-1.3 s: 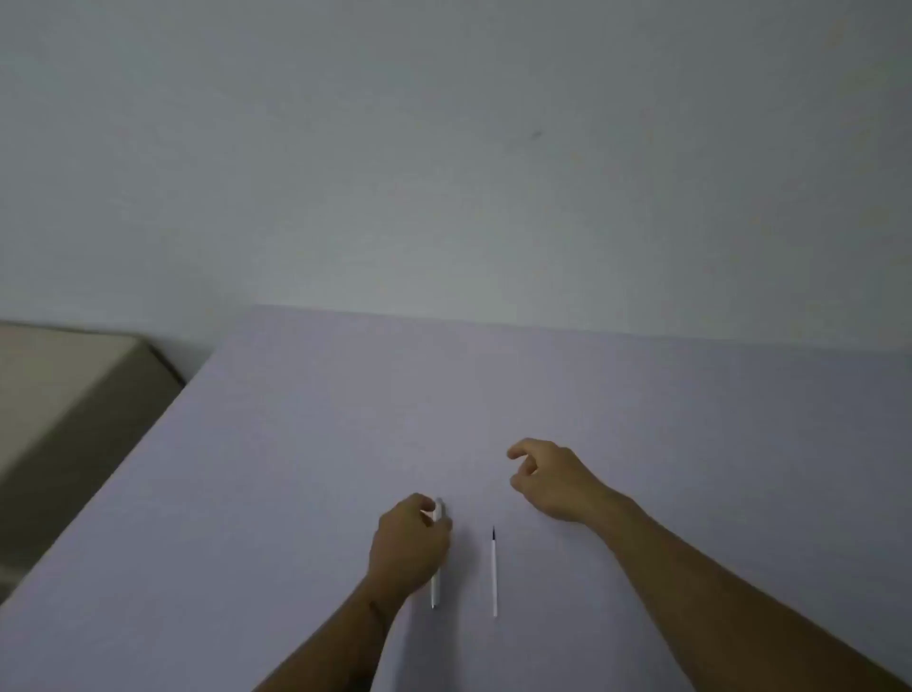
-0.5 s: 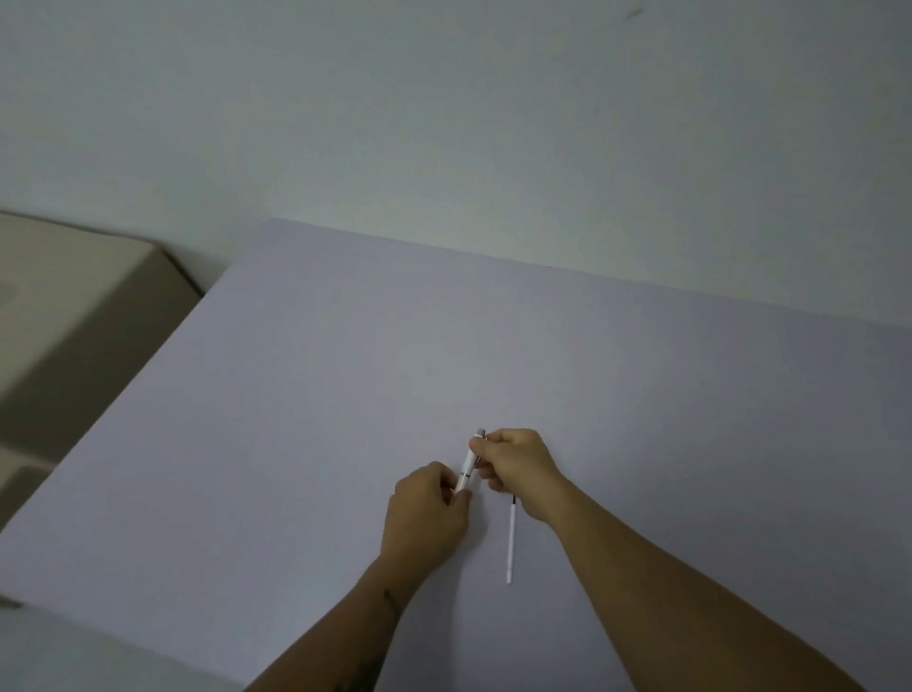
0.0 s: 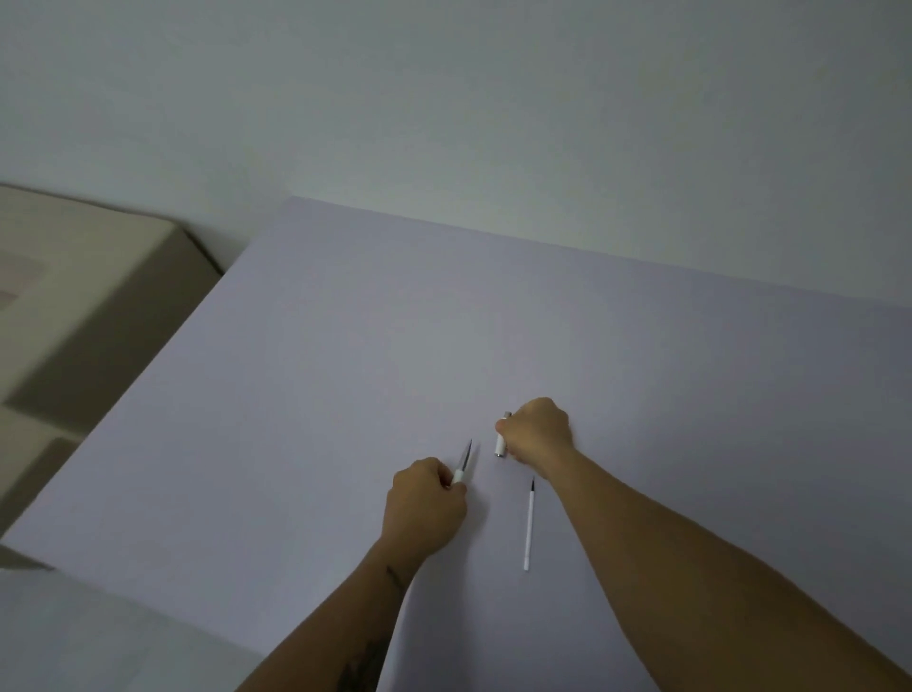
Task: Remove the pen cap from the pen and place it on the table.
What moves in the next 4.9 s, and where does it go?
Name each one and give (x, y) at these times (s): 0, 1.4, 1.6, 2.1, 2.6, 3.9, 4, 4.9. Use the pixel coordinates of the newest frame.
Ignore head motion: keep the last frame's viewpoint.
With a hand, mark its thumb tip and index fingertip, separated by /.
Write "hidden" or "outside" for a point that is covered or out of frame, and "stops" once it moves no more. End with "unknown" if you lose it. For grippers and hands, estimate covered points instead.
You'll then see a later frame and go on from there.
white pen barrel: (456, 479) (401, 492) (403, 489) (407, 500) (403, 484) (393, 465) (391, 465) (388, 476)
silver pen tip section: (466, 455) (437, 467) (440, 463) (448, 474) (445, 454) (432, 437) (428, 438) (428, 447)
left hand: (458, 481)/(453, 489) (415, 487)/(417, 491) (412, 480)/(421, 487) (422, 489)/(426, 500) (419, 474)/(421, 487) (413, 462)/(411, 463) (412, 462)/(408, 465) (409, 472)/(406, 472)
right hand: (506, 425)/(511, 435) (431, 458)/(427, 465) (438, 453)/(427, 457) (452, 461)/(442, 463) (457, 450)/(435, 446) (444, 437)/(421, 430) (431, 431)/(420, 431) (420, 443)/(414, 448)

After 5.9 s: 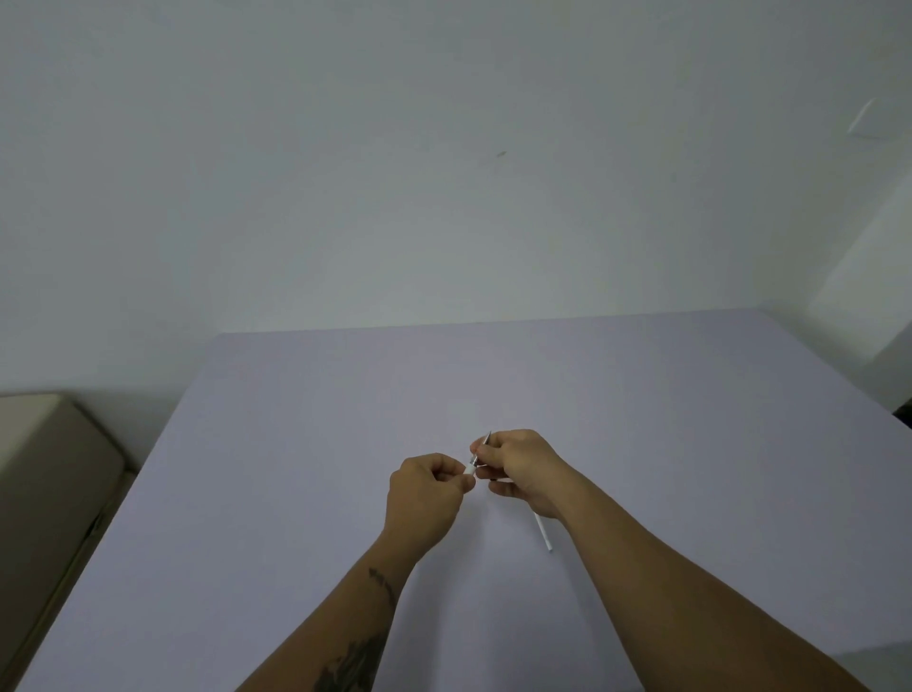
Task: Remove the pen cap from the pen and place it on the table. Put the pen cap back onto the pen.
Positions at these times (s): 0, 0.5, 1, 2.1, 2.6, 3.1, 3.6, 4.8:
white pen barrel: (467, 472) (463, 473) (480, 465) (486, 486) (495, 481) (500, 488) (485, 496) (494, 479)
silver pen tip section: (479, 452) (477, 444) (517, 402) (536, 473) (537, 469) (538, 464) (538, 464) hidden
clear pen refill with dark ink: hidden hidden (490, 446) (492, 468) (505, 461) (568, 518) hidden hidden
white pen refill: (542, 528) (542, 528) (542, 528) (542, 528) (542, 528) (542, 528) (533, 519) (505, 450)
left hand: (469, 477)/(469, 477) (461, 474)/(465, 476) (477, 467)/(482, 469) (485, 488)/(491, 481) (496, 489)/(496, 484) (496, 492)/(503, 490) (479, 503)/(486, 500) (490, 484)/(496, 481)
right hand: (479, 449)/(469, 455) (485, 444)/(466, 440) (522, 404)/(510, 401) (535, 459)/(540, 467) (513, 450)/(509, 454) (560, 496)/(570, 495) (534, 504)/(539, 500) (511, 447)/(508, 459)

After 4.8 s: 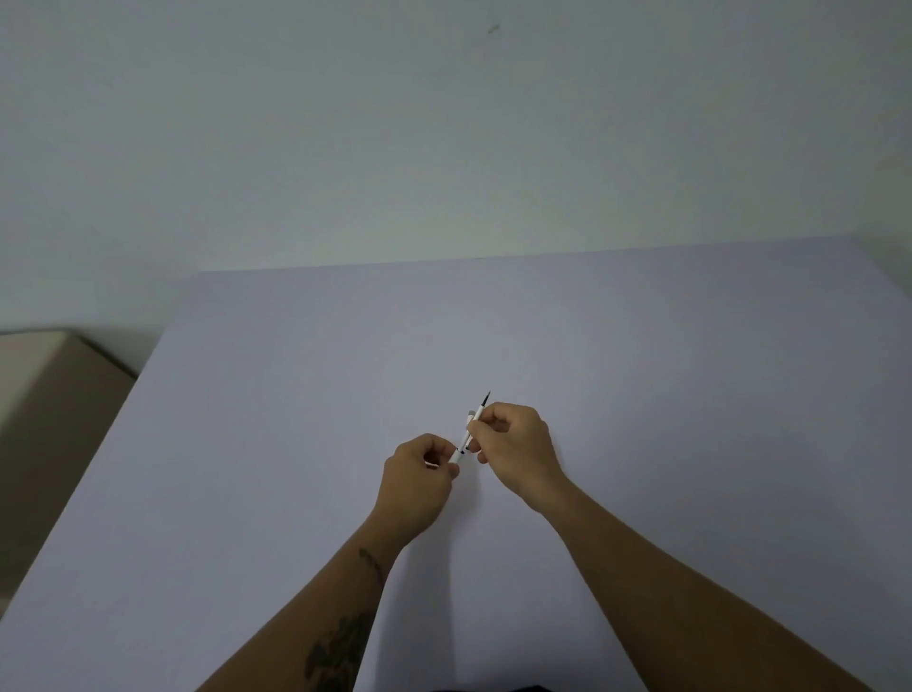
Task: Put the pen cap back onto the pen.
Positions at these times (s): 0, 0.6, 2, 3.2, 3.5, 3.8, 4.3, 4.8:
white pen barrel: (455, 459) (454, 459) (421, 462) (426, 451) (422, 452) (428, 449) stops
silver pen tip section: hidden hidden (450, 421) (440, 440) (437, 440) (442, 433) (439, 430) (450, 417)
white pen refill: (475, 422) (465, 441) (432, 447) hidden hidden hidden hidden hidden
left hand: (450, 464)/(456, 462) (449, 465)/(456, 462) (417, 468)/(428, 463) (421, 453)/(431, 454) (417, 457)/(428, 457) (425, 454)/(432, 452) (422, 454)/(427, 453) (425, 458)/(436, 457)
right hand: (476, 424)/(471, 439) (470, 434)/(466, 436) (454, 419)/(448, 413) (440, 425)/(453, 449) (446, 428)/(440, 424) (437, 424)/(447, 435) (441, 429)/(432, 432) (443, 415)/(436, 415)

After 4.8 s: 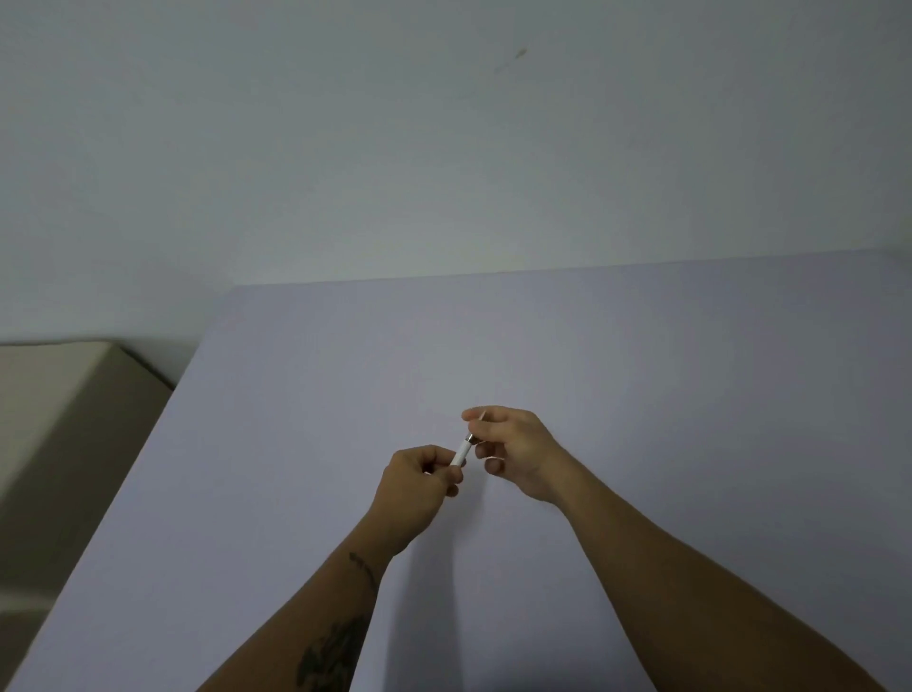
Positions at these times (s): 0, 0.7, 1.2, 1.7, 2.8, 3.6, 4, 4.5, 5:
white pen barrel: (457, 458) (463, 458) (468, 454) (467, 455) (465, 453) (463, 447) (462, 443) (442, 442) (436, 463)
white pen cap: (494, 452) (494, 452) (494, 452) (494, 452) (494, 452) (494, 452) (494, 452) (494, 452) (494, 429)
silver pen tip section: (477, 429) (480, 422) (485, 419) (486, 421) (484, 423) (483, 419) (481, 414) (454, 411) (445, 432)
left hand: (452, 470)/(463, 470) (463, 467)/(467, 468) (467, 464)/(473, 465) (468, 467)/(469, 466) (468, 467)/(464, 464) (467, 461)/(462, 457) (467, 457)/(461, 453) (447, 453)/(442, 451) (437, 468)/(438, 472)
right hand: (470, 428)/(463, 428) (469, 420)/(484, 431) (478, 418)/(486, 429) (474, 416)/(482, 428) (473, 421)/(477, 431) (471, 412)/(485, 426) (473, 416)/(469, 420) (501, 420)/(506, 417) (492, 445)/(505, 428)

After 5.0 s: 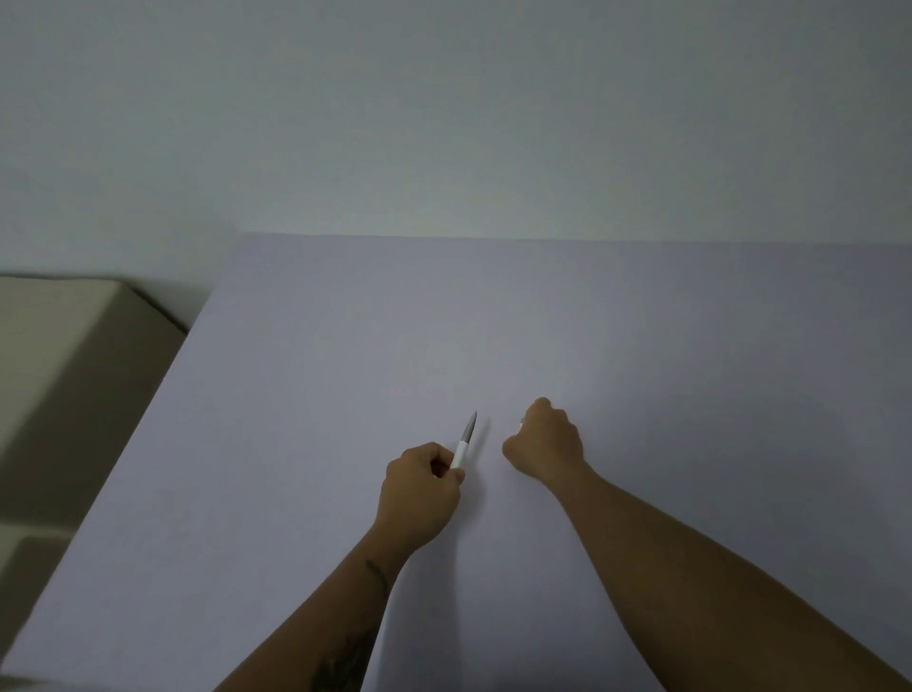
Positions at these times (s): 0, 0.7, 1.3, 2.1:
white pen barrel: (456, 461) (460, 447) (486, 448) (523, 530)
white pen cap: (522, 425) (501, 385) (509, 404) (511, 464)
left hand: (458, 467)/(458, 471) (459, 456)/(465, 459) (488, 458)/(486, 460) (454, 519)/(416, 447)
right hand: (518, 442)/(533, 423) (508, 386)/(503, 376) (500, 421)/(494, 424) (514, 477)/(518, 462)

